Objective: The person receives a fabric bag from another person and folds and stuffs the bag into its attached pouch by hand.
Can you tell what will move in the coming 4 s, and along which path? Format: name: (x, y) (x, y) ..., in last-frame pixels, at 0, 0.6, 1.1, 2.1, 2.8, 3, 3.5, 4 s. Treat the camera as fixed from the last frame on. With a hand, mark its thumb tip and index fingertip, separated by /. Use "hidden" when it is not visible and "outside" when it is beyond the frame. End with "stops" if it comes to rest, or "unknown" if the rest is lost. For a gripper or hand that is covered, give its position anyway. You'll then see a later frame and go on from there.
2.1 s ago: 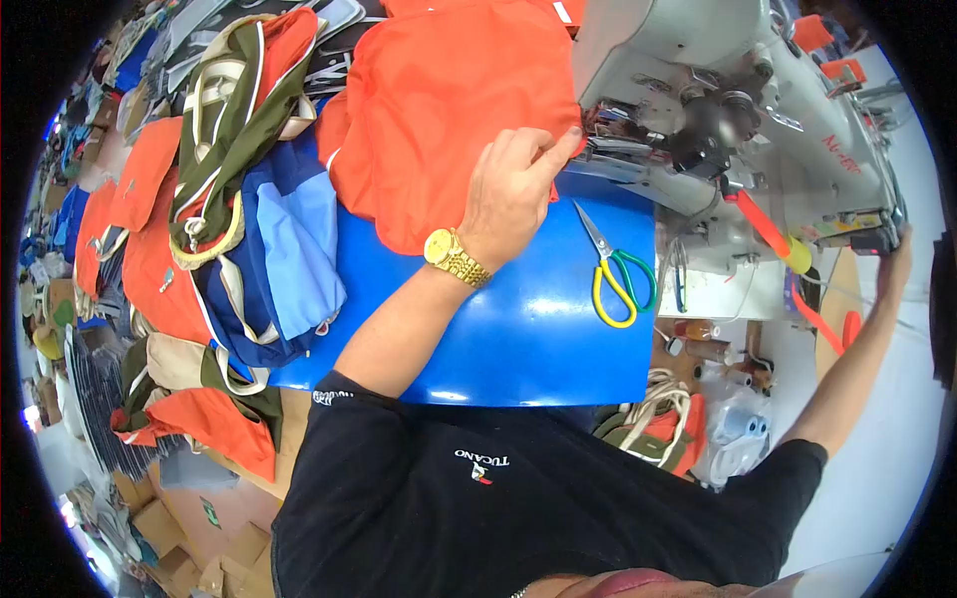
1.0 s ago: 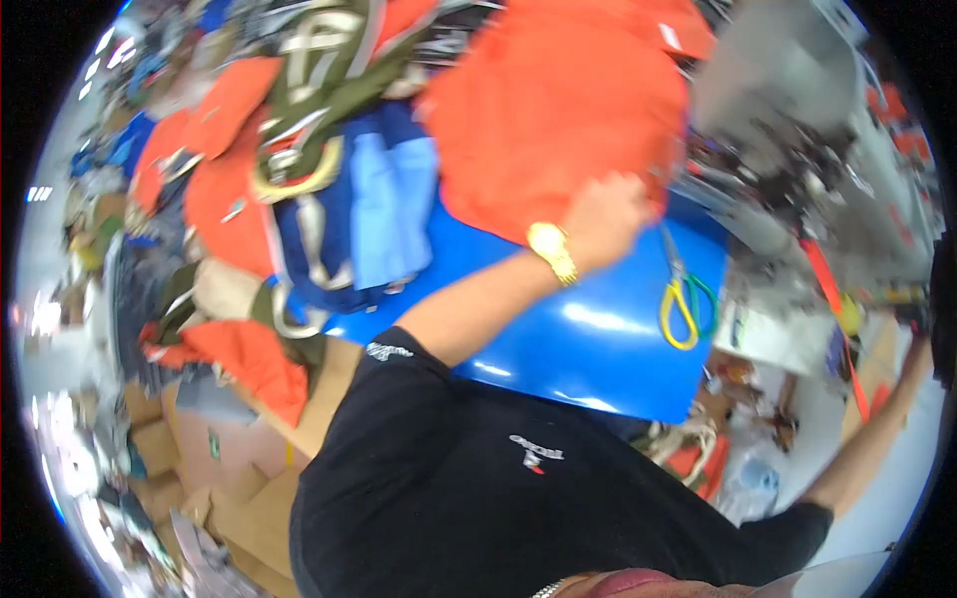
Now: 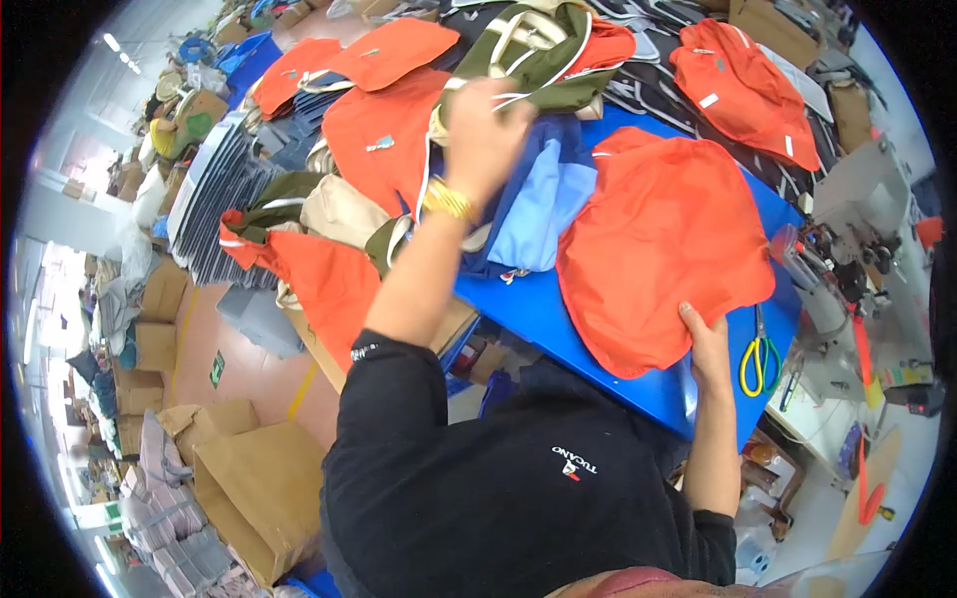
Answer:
orange fabric bag lining: (662, 247) (725, 156) hidden hidden (564, 155) stops
olive green bag with orange lining and cream straps: (531, 60) (469, 25) (495, 45) (570, 116) (621, 275) (631, 270) (643, 275) (640, 275)
left hand: (530, 109)/(509, 82) outside unknown
right hand: (686, 303)/(690, 286) (809, 98)/(802, 55) unknown

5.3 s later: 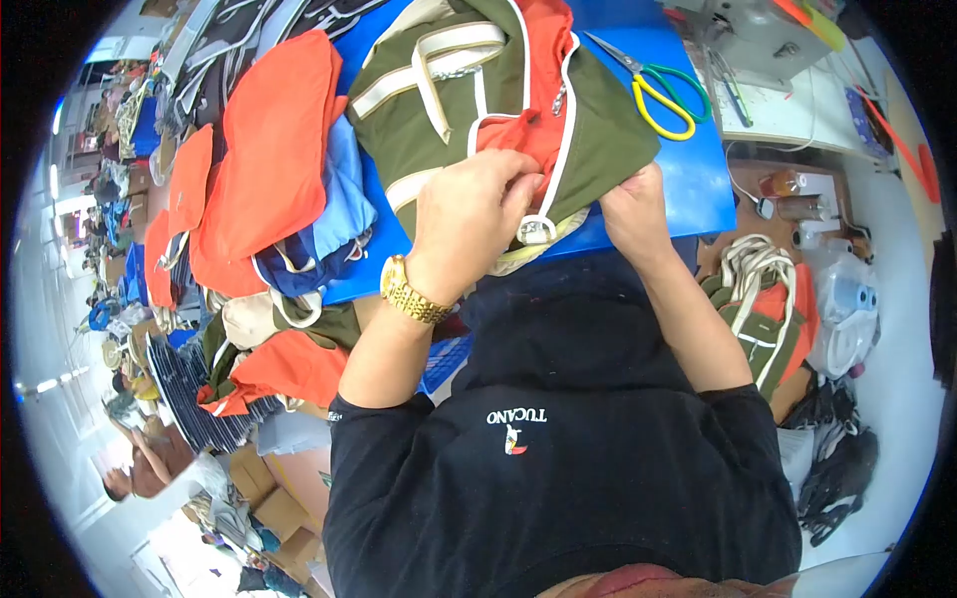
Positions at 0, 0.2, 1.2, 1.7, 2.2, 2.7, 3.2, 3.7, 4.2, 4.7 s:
olive green bag with orange lining and cream straps: (501, 120) (488, 133) (273, 121) (517, 169) (483, 156) (340, 171) (495, 75) (494, 85) (488, 95) (513, 53)
left hand: (533, 184)/(529, 162) (530, 200)/(528, 181) (151, 55)/(165, 39) (527, 59)/(515, 57) (450, 139)/(443, 120) outside outside outside outside outside
right hand: (581, 168)/(571, 149) (571, 178)/(561, 156) (443, 282)/(529, 263) (646, 228)/(641, 205) (516, 126)/(523, 121) (258, 50)/(270, 45) outside outside outside outside

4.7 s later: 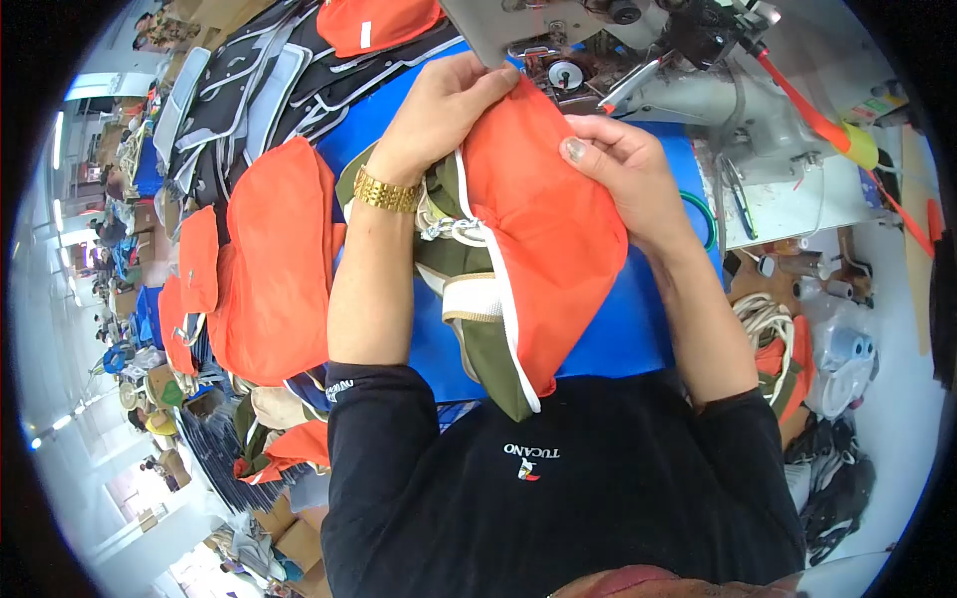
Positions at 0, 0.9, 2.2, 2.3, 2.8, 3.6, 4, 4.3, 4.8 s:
olive green bag with orange lining and cream straps: (516, 239) (511, 222) (515, 224) (516, 223) (520, 223) (500, 186) (497, 186) (492, 180) (494, 178)
left hand: (512, 73)/(515, 82) (517, 56)/(521, 47) (513, 63)/(523, 55) (512, 65)/(525, 59) (514, 60)/(525, 49) (605, 252)/(573, 156) (600, 228)/(567, 131) (596, 219)/(561, 119) (593, 215)/(555, 115)

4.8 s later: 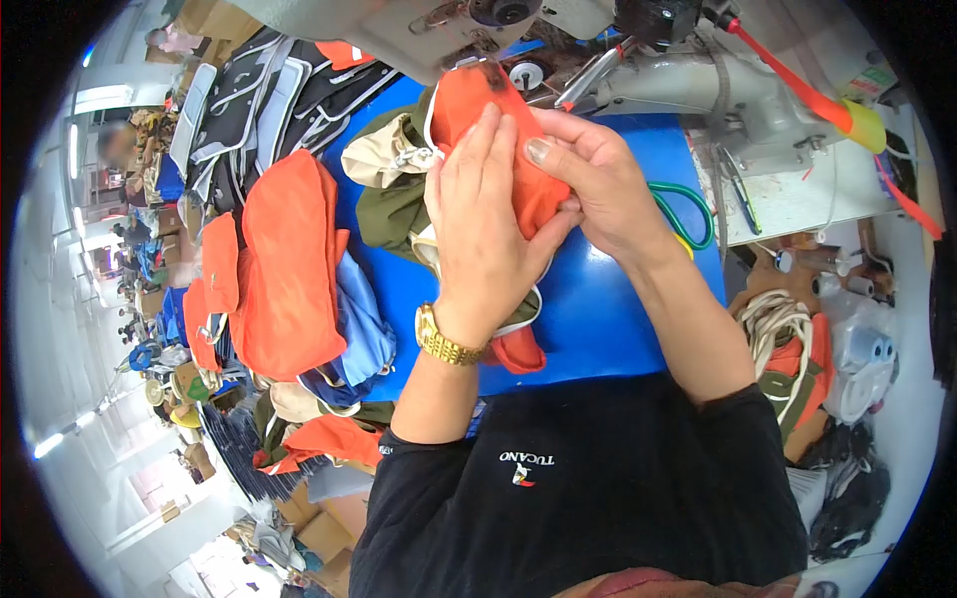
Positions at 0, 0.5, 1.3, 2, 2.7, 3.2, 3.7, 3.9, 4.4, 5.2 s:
olive green bag with orange lining and cream straps: (456, 187) (455, 197) (455, 204) (452, 200) (430, 196) (403, 202) (415, 198) (417, 199) (423, 194) (455, 253)
left hand: (565, 216)/(510, 118) (550, 210)/(503, 106) (507, 187)/(493, 90) (499, 159)/(481, 73) (500, 151)/(471, 74) (486, 146)/(457, 98) (487, 133)/(477, 85) (482, 144)/(474, 92) (473, 144)/(486, 110) (440, 165)/(439, 143)
right hand: (533, 142)/(503, 113) (524, 140)/(500, 110) (510, 136)/(495, 128) (579, 146)/(567, 127) unknown

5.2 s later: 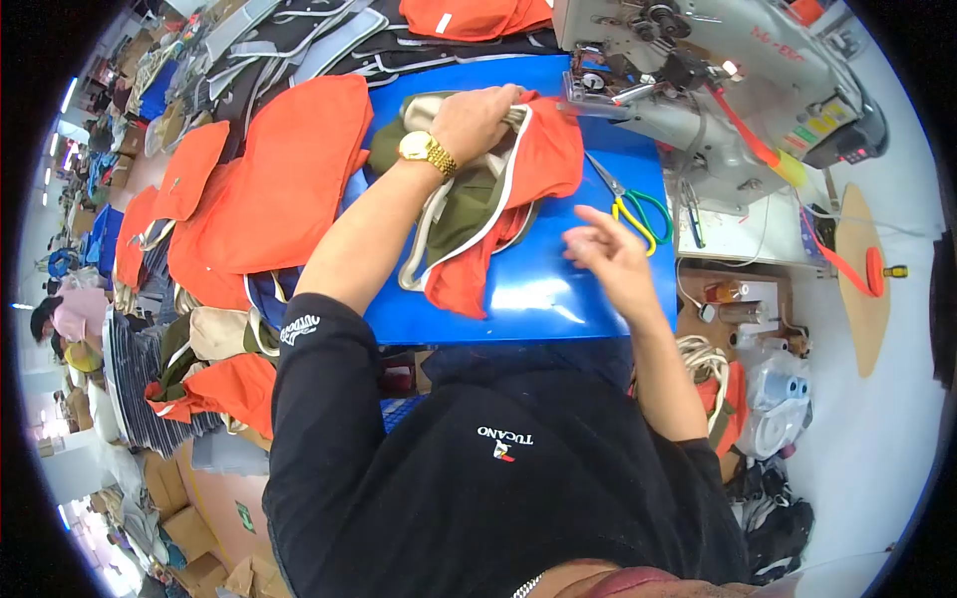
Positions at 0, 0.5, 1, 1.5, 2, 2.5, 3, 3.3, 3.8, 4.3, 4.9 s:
olive green bag with orange lining and cream straps: (481, 187) (509, 242) (501, 306) (516, 275) (527, 296) (528, 318) (519, 314) (528, 312) stops
left hand: (504, 114)/(512, 100) (473, 118)/(508, 69) (497, 191)/(510, 172) (469, 171)/(492, 152) (499, 215)/(524, 210) (518, 316)/(543, 244) (546, 238)/(544, 230) (547, 237)/(551, 231) (536, 233)/(543, 232) (537, 224)/(548, 226) (552, 278)/(554, 258)
right hand: (580, 243)/(584, 209) (493, 298)/(544, 187) (578, 268)/(657, 163) (573, 210)/(568, 187) (578, 217)/(567, 210) (558, 259)/(557, 242) (570, 319)/(571, 293) (564, 336)/(575, 325) stops

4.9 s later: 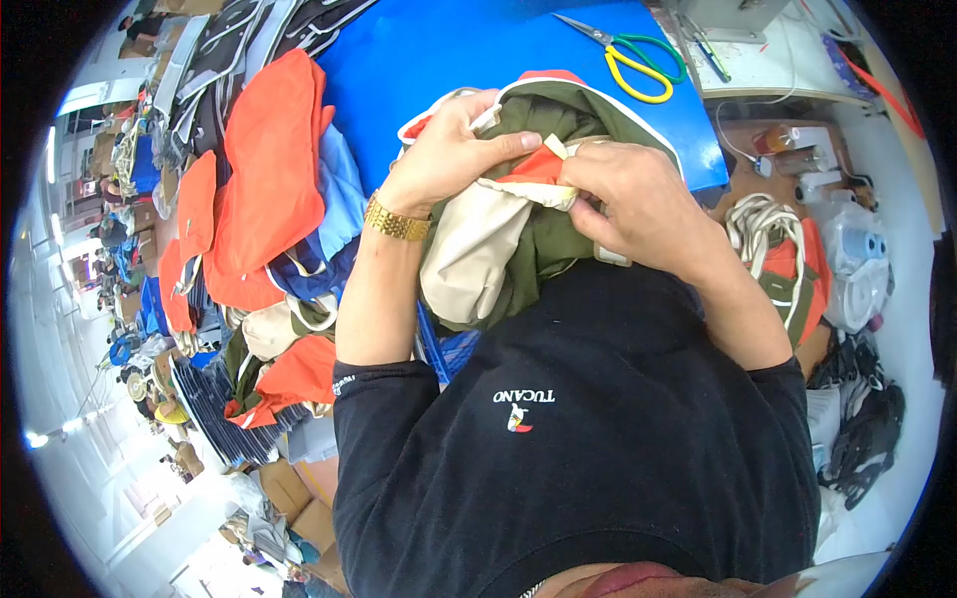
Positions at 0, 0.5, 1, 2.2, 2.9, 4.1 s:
olive green bag with orange lining and cream straps: (531, 194) (529, 194) (527, 192) (531, 197) (525, 173) (532, 224)
left hand: (539, 141)/(539, 122) (520, 120)/(521, 106) (522, 121)/(521, 107) (521, 128)/(521, 116) (541, 211)/(517, 175) (523, 138)/(518, 137)
right hand: (580, 199)/(581, 186) (576, 202)/(583, 187) (575, 203)/(583, 188) (611, 150)/(594, 94) (591, 101)/(600, 85) (586, 133)/(607, 128)

